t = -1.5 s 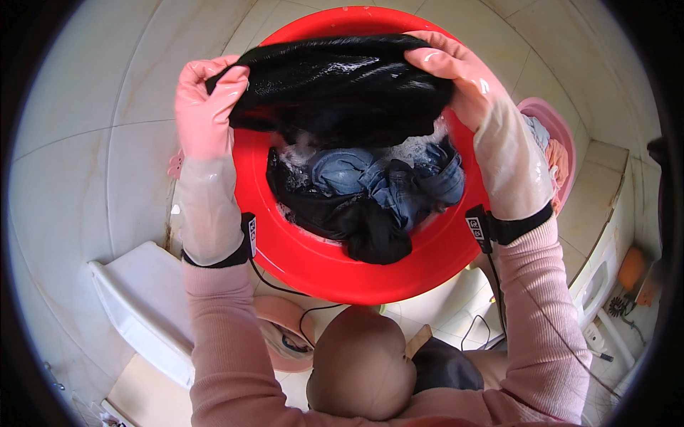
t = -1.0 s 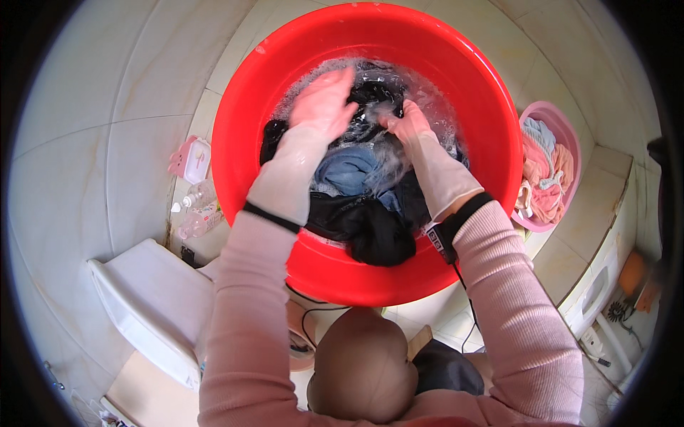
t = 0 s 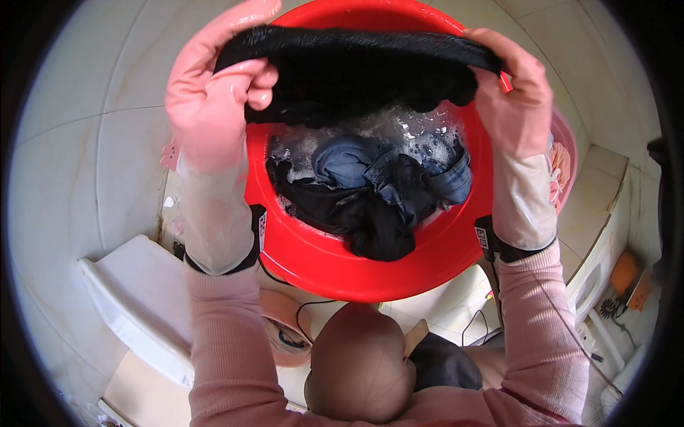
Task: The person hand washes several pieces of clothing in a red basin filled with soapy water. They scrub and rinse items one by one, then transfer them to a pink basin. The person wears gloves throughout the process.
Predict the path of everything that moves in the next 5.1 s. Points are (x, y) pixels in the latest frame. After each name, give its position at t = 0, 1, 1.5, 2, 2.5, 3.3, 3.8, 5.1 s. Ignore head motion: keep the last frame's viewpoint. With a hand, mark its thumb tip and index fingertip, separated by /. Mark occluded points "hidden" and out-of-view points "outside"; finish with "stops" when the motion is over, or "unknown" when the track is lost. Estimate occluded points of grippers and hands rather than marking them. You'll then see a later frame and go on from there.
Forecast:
small black garment: (353, 73) (375, 118) (382, 105) (375, 110) (342, 120) (383, 122) (383, 125) (389, 103)
left hand: (251, 80)/(275, 32) (326, 159)/(307, 158) (335, 85)/(328, 75) (348, 88)/(330, 77) (301, 94)/(294, 88) (334, 171)/(326, 164) (308, 98)/(311, 101) (355, 76)/(340, 50)
right hand: (473, 72)/(465, 45) (427, 132)/(436, 116) (434, 100)/(439, 78) (408, 128)/(412, 113) (379, 111)/(367, 82) (435, 146)/(435, 128) (389, 91)/(386, 76) (397, 78)/(387, 62)

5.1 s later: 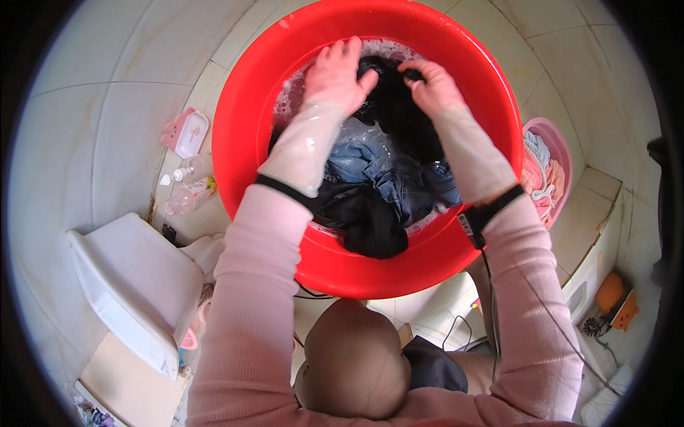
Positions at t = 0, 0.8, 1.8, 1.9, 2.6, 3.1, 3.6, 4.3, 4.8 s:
small black garment: (395, 105) (423, 90) (393, 110) (384, 118) (421, 83) (507, 53) (367, 107) (436, 123) (362, 132)
left hand: (366, 75)/(353, 48) (384, 100)/(382, 62) (389, 118)/(382, 80) (374, 127)/(378, 89) (392, 127)/(374, 48) (400, 89)/(392, 41) (337, 118)/(338, 76) (473, 197)/(517, 170) (326, 88)/(348, 75)
right hand: (406, 82)/(398, 65) (441, 65)/(445, 54) (408, 100)/(412, 89) (406, 115)/(406, 104) (452, 57)/(442, 42) unknown

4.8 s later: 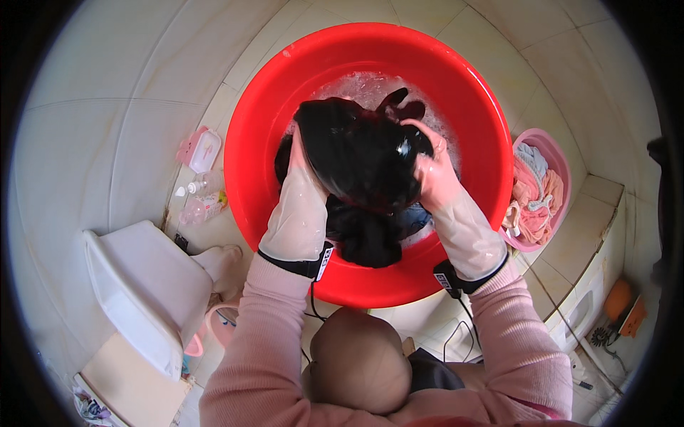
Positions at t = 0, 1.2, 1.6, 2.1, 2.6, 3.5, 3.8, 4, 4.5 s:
small black garment: (361, 152) (531, 71) (495, 86) stops
long black pants: (363, 235) (363, 235) (363, 235) (363, 235) (336, 215) hidden (480, 184) (468, 176) (385, 142)
left hand: (325, 111)/(344, 99) (335, 132)/(351, 132) (347, 136)/(321, 118) (331, 176)/(316, 136) (268, 173)/(273, 161) unknown
right hand: (402, 154)/(393, 122) (569, 94)/(549, 80) (496, 124)/(494, 112) (398, 183)/(401, 145) (378, 201)/(381, 168) (473, 154)/(459, 135) (508, 190)/(506, 159) (496, 178)/(495, 150) (396, 128)/(403, 101)

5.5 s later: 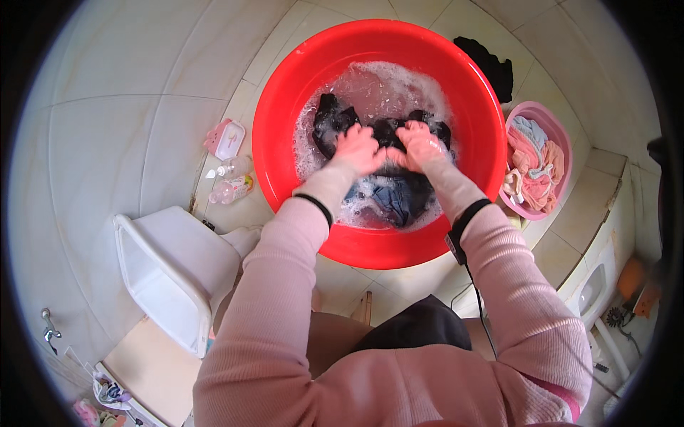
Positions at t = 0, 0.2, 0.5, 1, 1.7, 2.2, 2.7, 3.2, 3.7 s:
long black pants: (383, 135) (380, 136) (381, 144) (386, 154) (393, 151) (389, 149) (397, 149) (395, 135) (398, 141)
left hand: (380, 153)/(369, 149) (382, 164)/(369, 146) (382, 127)/(367, 111) (383, 145)/(376, 135) (375, 115)/(363, 110) (385, 178)/(376, 140) (380, 108)/(366, 95) (389, 119)/(366, 99) (392, 126)/(380, 104)
right hand: (393, 153)/(398, 132) (388, 159)/(389, 126) (380, 130)/(386, 118) (393, 154)/(395, 132) (390, 119)/(396, 115) (400, 179)/(403, 132) (396, 125)/(400, 115) (403, 124)/(414, 94) (403, 111)/(408, 105)

